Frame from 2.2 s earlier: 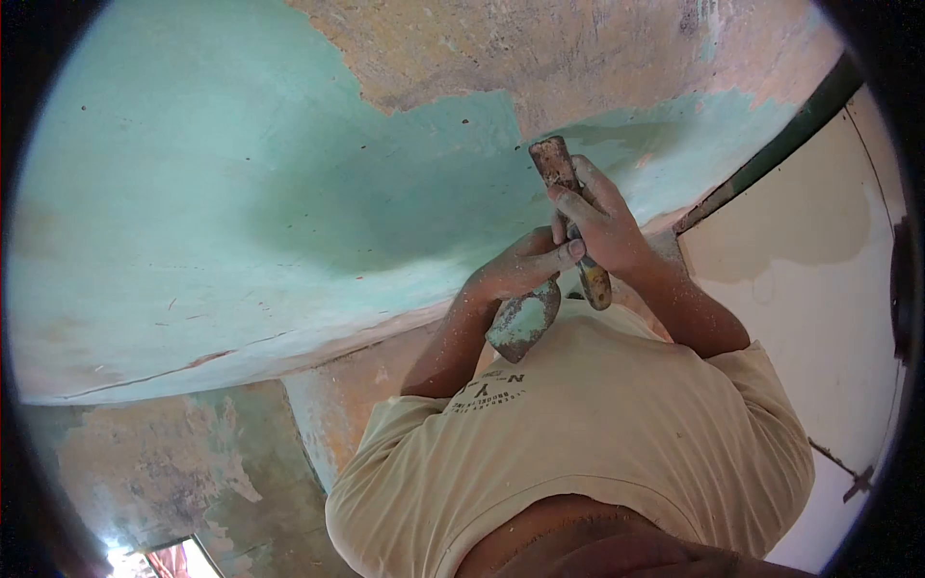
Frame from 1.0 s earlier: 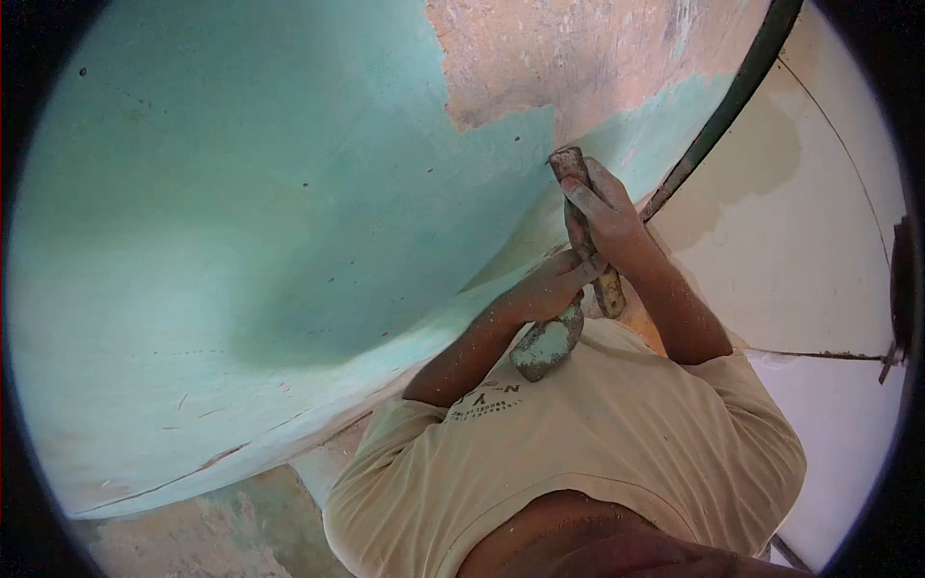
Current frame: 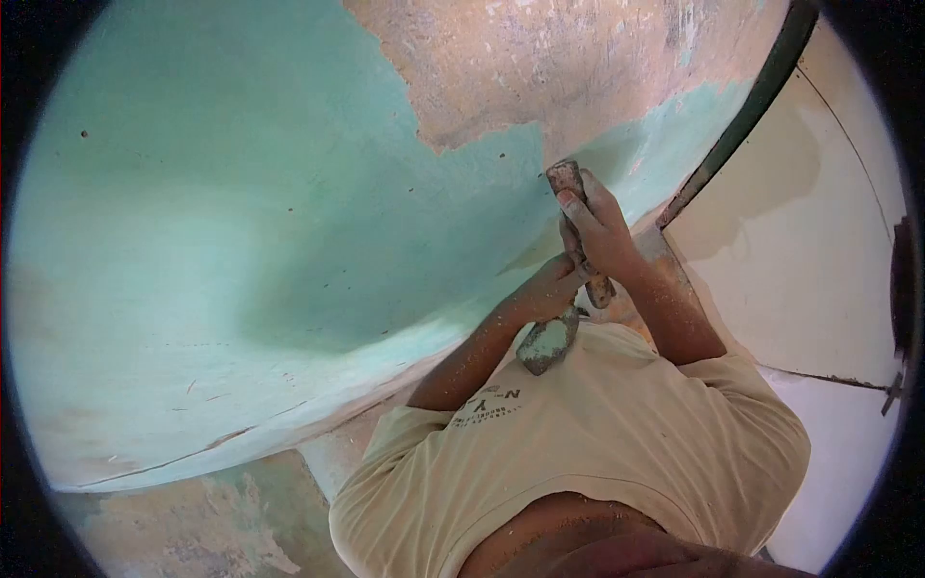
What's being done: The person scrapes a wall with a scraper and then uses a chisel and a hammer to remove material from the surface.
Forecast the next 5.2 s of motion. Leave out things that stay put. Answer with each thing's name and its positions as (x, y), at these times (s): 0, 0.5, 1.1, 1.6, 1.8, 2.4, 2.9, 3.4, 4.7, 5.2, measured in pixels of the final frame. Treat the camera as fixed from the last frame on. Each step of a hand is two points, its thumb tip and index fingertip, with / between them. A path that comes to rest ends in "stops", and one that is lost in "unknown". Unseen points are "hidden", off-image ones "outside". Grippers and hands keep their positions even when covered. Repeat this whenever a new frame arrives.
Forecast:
narrow scraper with yellow-black handle: (582, 236) (575, 216) (570, 211) (575, 235) stops
wide paint-stained putty knife: (556, 329) (546, 310) (541, 311) (544, 328) (544, 332) (547, 331) (547, 324) stops
right hand: (564, 192)/(560, 193) (555, 180)/(550, 178) (553, 169)/(546, 168) (559, 186)/(553, 187) (561, 194)/(555, 192) (563, 189)/(558, 192) (562, 188)/(556, 187) (560, 182)/(551, 181) stops

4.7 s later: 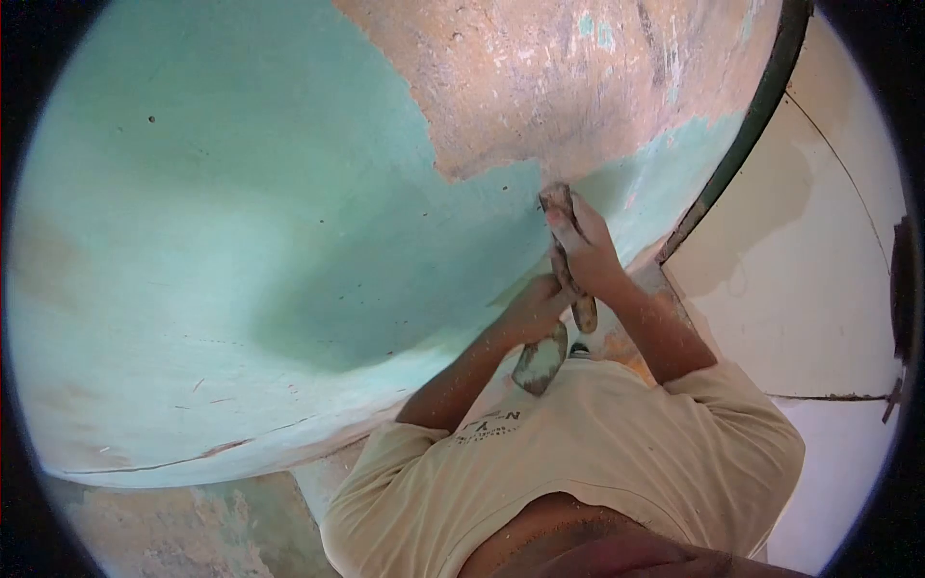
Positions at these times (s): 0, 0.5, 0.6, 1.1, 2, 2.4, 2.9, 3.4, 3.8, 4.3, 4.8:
narrow scraper with yellow-black handle: (569, 259) (574, 260) (570, 248) (573, 263) (569, 256) (566, 231) (572, 251) (572, 261) (562, 223) (547, 260) (554, 281)
wide paint-stained putty knife: (546, 344) (544, 344) (544, 337) (546, 347) (544, 344) (538, 329) (541, 339) (540, 347) (538, 325) (520, 361) (524, 387)
left hand: (580, 284)/(580, 290) (582, 290)/(581, 293) (582, 277)/(580, 285) (583, 282)/(579, 283) (578, 280)/(580, 283) (578, 267)/(580, 271) (581, 274)/(579, 284) (582, 285)/(586, 288) (577, 263)/(576, 268) (550, 288)/(559, 311) (545, 281)/(571, 318)
right hand: (555, 210)/(544, 208) (558, 214)/(548, 208) (553, 200)/(543, 193) (553, 205)/(544, 204) (550, 196)/(540, 189) (549, 182)/(536, 179) (553, 196)/(543, 194) (552, 207)/(543, 199) (541, 170)/(532, 171) (566, 228)/(565, 224) (576, 295)/(560, 287)

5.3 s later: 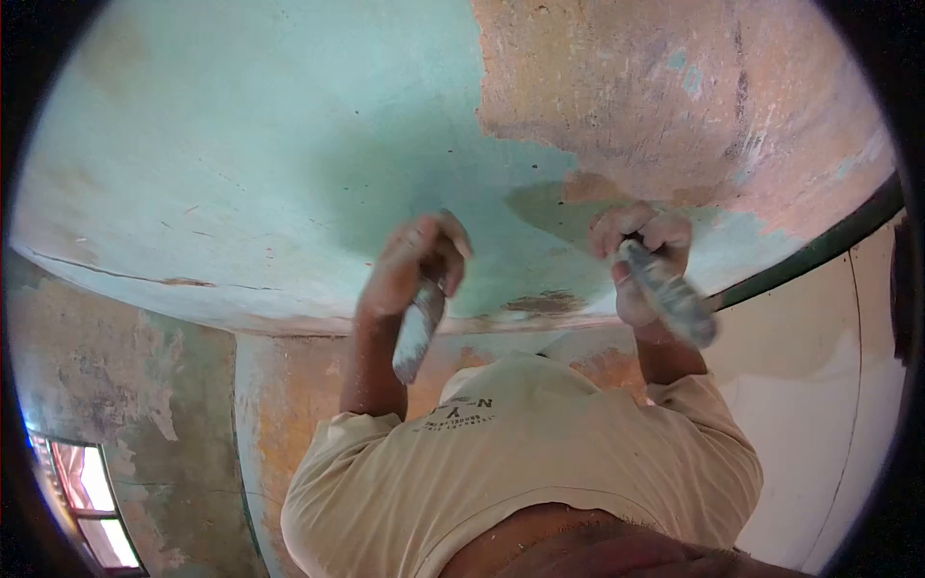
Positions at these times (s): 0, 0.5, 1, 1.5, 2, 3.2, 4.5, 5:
narrow scraper with yellow-black handle: (645, 263) (674, 216) (673, 197) (676, 196) (673, 197) (663, 209) stops
wide paint-stained putty knife: (425, 308) (407, 255) (410, 255) (413, 255) (414, 254) (418, 249) stops
left hand: (423, 213)/(461, 252) (390, 176)/(418, 213) (395, 178)/(421, 212) stops
right hand: (611, 282)/(646, 245) (670, 220)/(646, 204) (707, 209)/(658, 195) (710, 209)/(659, 198) (715, 212)/(661, 196) (696, 241)/(646, 207) stops

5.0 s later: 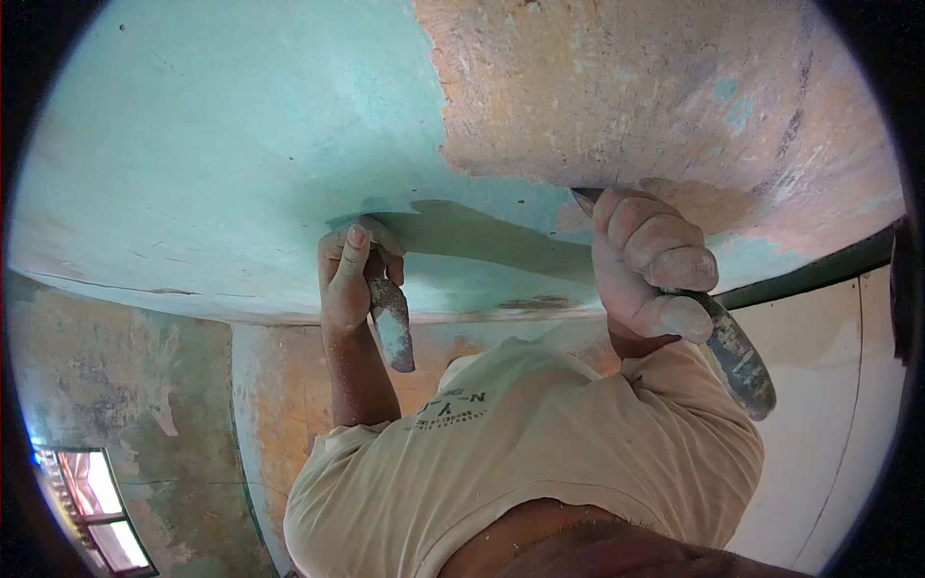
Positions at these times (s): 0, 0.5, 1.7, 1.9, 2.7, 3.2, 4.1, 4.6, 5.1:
narrow scraper with yellow-black handle: (679, 292) (679, 295) (703, 293) (681, 289) (676, 294) (712, 326) (681, 294) (680, 290) (677, 286)
right hand: (708, 348)/(649, 281) (702, 342)/(651, 283) (751, 320)/(682, 283) (723, 312)/(657, 275) (697, 317)/(647, 279) (748, 360)/(689, 319) (703, 305)/(647, 273) (702, 313)/(642, 282) (687, 287)/(627, 270)

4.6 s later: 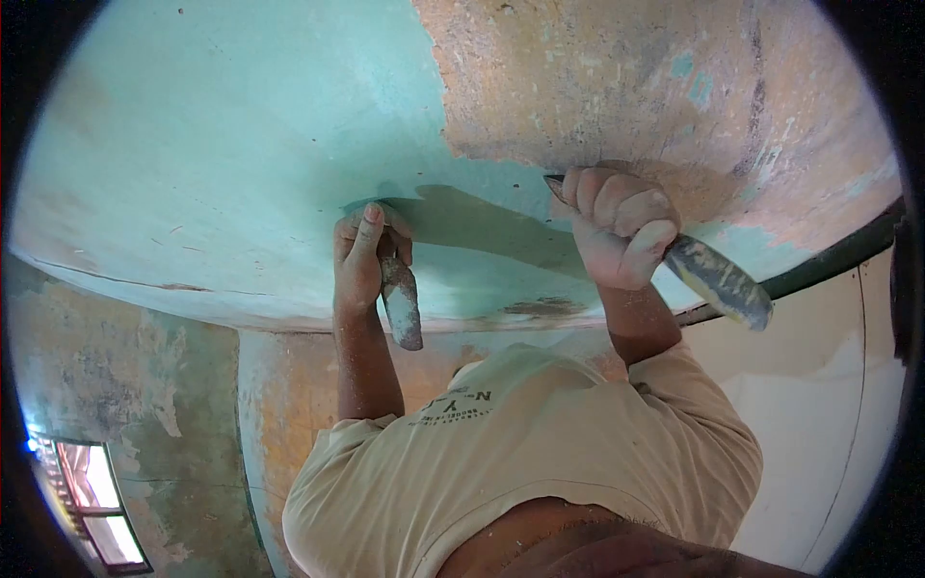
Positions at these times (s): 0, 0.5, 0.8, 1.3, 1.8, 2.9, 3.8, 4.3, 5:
narrow scraper with yellow-black handle: (659, 244) (657, 242) (543, 266) (531, 329) (496, 358) (614, 306) (581, 272) (580, 280) (578, 289)
wide paint-stained putty knife: (396, 280) (395, 281) (399, 282) (466, 364) (473, 391) (591, 403) (558, 387) (546, 381) (540, 385)
left hand: (368, 204)/(403, 238) (364, 205)/(398, 235) (372, 204)/(404, 236) (511, 308)/(515, 345) (495, 340)/(508, 351) (607, 339)/(607, 322) (580, 300)/(601, 311) (574, 295)/(591, 309) (575, 302)/(591, 320)
right hand: (679, 257)/(626, 244) (664, 238)/(612, 234) (548, 288)/(526, 284) (528, 340)/(529, 317) (500, 396)/(497, 370) (616, 315)/(615, 303) (569, 227)/(566, 231) (569, 229)/(564, 221) (567, 236)/(564, 230)

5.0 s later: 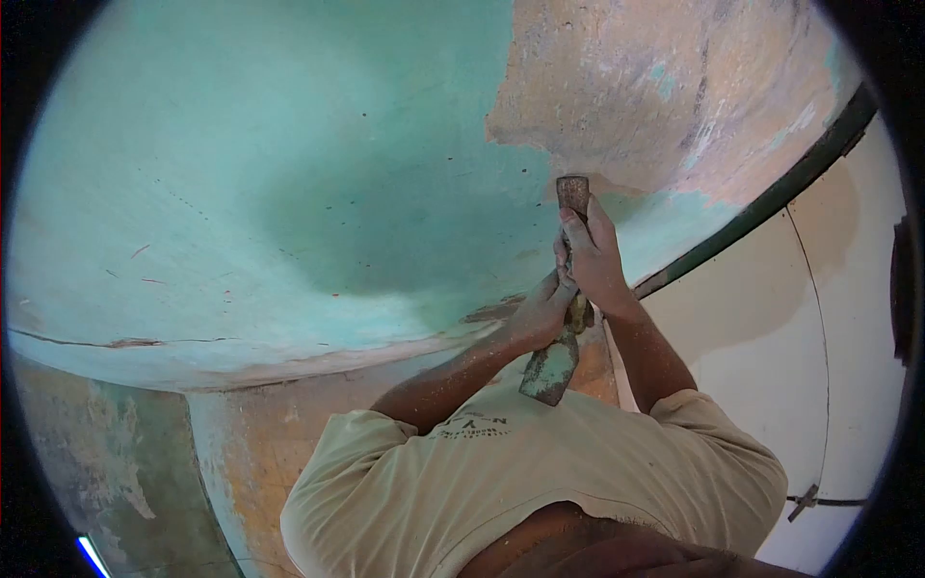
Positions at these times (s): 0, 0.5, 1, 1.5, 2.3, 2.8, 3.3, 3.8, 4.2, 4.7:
narrow scraper with yellow-black handle: (577, 257) (576, 248) (575, 256) (571, 253) (575, 249) (563, 224) (557, 245) (546, 256) (507, 278) (504, 287)
wide paint-stained putty knife: (556, 354) (556, 346) (554, 351) (556, 350) (561, 347) (550, 334) (540, 347) (527, 356) (493, 375) (490, 379)
left hand: (575, 269)/(584, 287) (574, 265)/(588, 278) (571, 269)/(584, 282) (569, 270)/(584, 277) (572, 265)/(587, 275) (563, 255)/(577, 254) (553, 259)/(570, 279) (544, 273)/(555, 290) (505, 293)/(513, 316) (497, 299)/(506, 324)
right hand: (565, 211)/(561, 207) (566, 207)/(561, 202) (563, 211)/(559, 213) (557, 207)/(554, 211) (559, 204)/(557, 206) (543, 183)/(540, 181) (542, 190)/(539, 194) (542, 211)/(540, 213) (507, 224)/(492, 232) (501, 223)/(485, 247)

